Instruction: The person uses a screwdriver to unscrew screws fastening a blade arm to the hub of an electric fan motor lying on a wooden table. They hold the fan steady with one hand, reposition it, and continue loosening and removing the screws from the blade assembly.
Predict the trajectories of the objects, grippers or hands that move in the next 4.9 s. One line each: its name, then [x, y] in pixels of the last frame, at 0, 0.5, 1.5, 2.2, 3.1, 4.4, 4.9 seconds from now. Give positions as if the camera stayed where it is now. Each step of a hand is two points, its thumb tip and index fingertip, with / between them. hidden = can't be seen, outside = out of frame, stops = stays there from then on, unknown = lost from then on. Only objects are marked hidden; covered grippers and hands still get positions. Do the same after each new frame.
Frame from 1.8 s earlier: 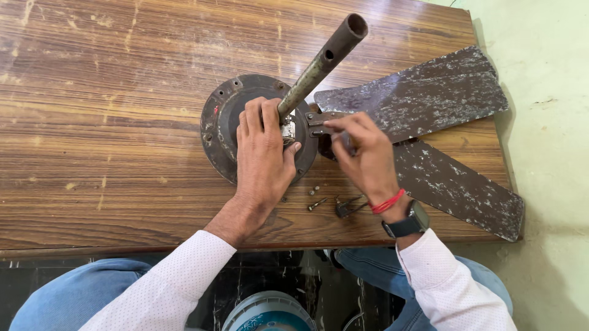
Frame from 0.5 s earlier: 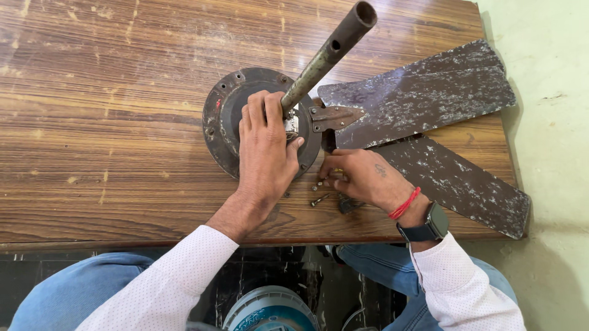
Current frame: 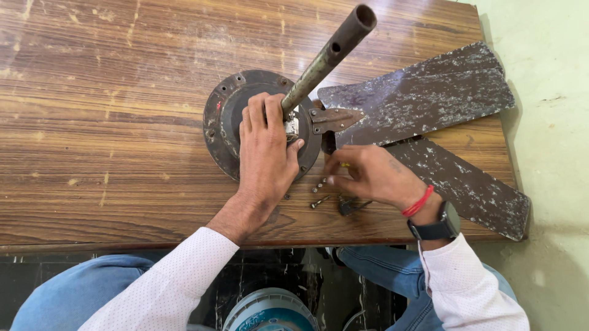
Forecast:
yellow-handled screwdriver: [345, 165] [356, 126] [337, 98] [336, 99] [329, 104] [332, 98] [331, 97]
left hand: [298, 142]/[283, 98] [298, 147]/[282, 98] [298, 149]/[282, 99] [298, 148]/[283, 100] [296, 155]/[283, 100] stops
right hand: [330, 181]/[328, 170] [351, 125]/[345, 93] [338, 90]/[347, 68] [336, 91]/[347, 67] [329, 97]/[328, 84] [331, 96]/[331, 70] [337, 93]/[341, 72]

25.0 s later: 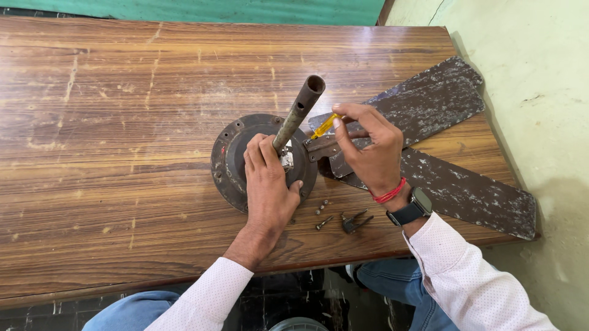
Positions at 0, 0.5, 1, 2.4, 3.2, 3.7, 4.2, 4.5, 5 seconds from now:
yellow-handled screwdriver: [324, 127] [324, 126] [324, 126] [323, 127] [321, 128] [324, 132] [338, 160] [334, 148] [334, 142]
right hand: [335, 120]/[333, 106] [335, 119]/[333, 105] [336, 119]/[332, 105] [334, 119]/[333, 104] [331, 121]/[330, 106] [329, 123]/[331, 111] [333, 127]/[323, 125] [311, 146]/[313, 137] [315, 141]/[317, 135]

